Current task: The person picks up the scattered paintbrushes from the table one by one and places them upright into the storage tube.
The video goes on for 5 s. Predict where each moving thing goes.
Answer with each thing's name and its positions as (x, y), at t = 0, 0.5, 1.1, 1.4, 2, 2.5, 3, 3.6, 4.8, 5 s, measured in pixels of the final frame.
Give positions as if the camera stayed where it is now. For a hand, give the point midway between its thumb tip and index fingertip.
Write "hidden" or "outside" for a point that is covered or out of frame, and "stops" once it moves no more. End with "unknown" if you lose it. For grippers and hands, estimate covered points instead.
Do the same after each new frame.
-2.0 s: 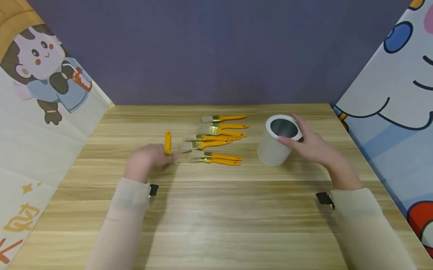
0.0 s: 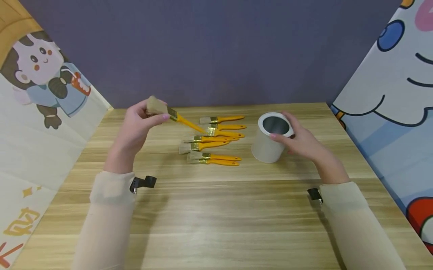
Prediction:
yellow-handled paintbrush: (177, 116) (230, 99) (275, 126) (273, 128) (267, 130) stops
yellow-handled paintbrush: (211, 139) (211, 139) (211, 139) (211, 139) (211, 139) (211, 139) (211, 139) (211, 139) (202, 135) (193, 128)
left hand: (169, 110) (225, 91) (277, 117) (279, 121) (259, 112) (206, 114) (195, 132) (199, 139) (192, 132) (191, 122)

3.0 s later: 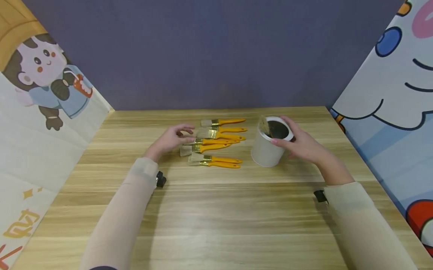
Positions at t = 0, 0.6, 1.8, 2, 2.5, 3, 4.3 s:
yellow-handled paintbrush: (212, 141) (213, 141) (205, 137) (196, 129) (215, 101) (256, 113) (266, 129)
left hand: (196, 134) (201, 141) (193, 134) (192, 124) (212, 94) (254, 102) (266, 125)

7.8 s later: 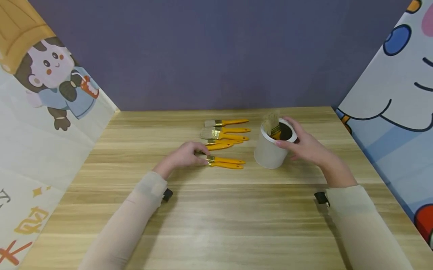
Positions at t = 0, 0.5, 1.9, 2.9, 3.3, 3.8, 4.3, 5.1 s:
yellow-handled paintbrush: (220, 159) (219, 161) (256, 122) (274, 135) stops
left hand: (211, 160) (209, 162) (257, 110) (272, 118) (280, 115) (273, 120) (237, 120) (196, 154)

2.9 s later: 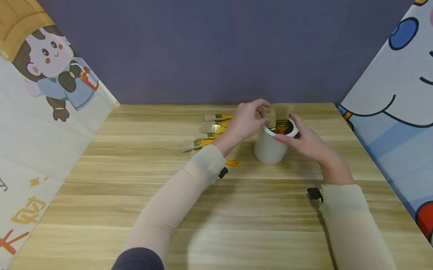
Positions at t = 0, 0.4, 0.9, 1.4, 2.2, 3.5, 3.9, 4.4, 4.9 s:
yellow-handled paintbrush: (228, 162) (228, 162) (228, 162) (228, 162) (228, 162) (215, 138) (241, 110) (259, 105) (267, 113)
left hand: (273, 112) (282, 109) (275, 114) (237, 113) (195, 148) (209, 132) (234, 101) (260, 91) (269, 104)

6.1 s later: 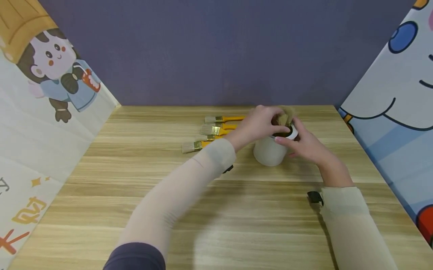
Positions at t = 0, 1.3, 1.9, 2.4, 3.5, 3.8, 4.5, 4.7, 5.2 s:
wide yellow-handled paintbrush: (223, 131) (223, 131) (223, 131) (223, 131) (221, 138) (221, 138) (225, 132) (222, 121) (247, 99)
left hand: (290, 125) (271, 112) (216, 117) (216, 128) (215, 138) (218, 138) (220, 126) (224, 114) (248, 87)

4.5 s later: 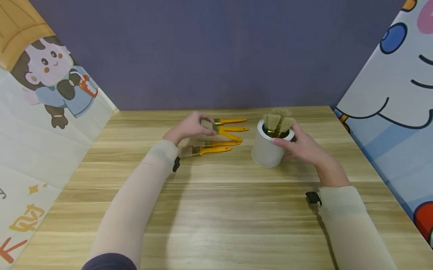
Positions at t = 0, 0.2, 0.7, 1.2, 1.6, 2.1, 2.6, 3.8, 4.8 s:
wide yellow-handled paintbrush: (221, 132) (219, 121) (243, 99) (257, 104) (261, 113) (270, 119) (265, 113) (268, 128) (268, 129)
left hand: (217, 128) (221, 116) (245, 89) (262, 92) (266, 105) (274, 111) (270, 107) (277, 111) (256, 100)

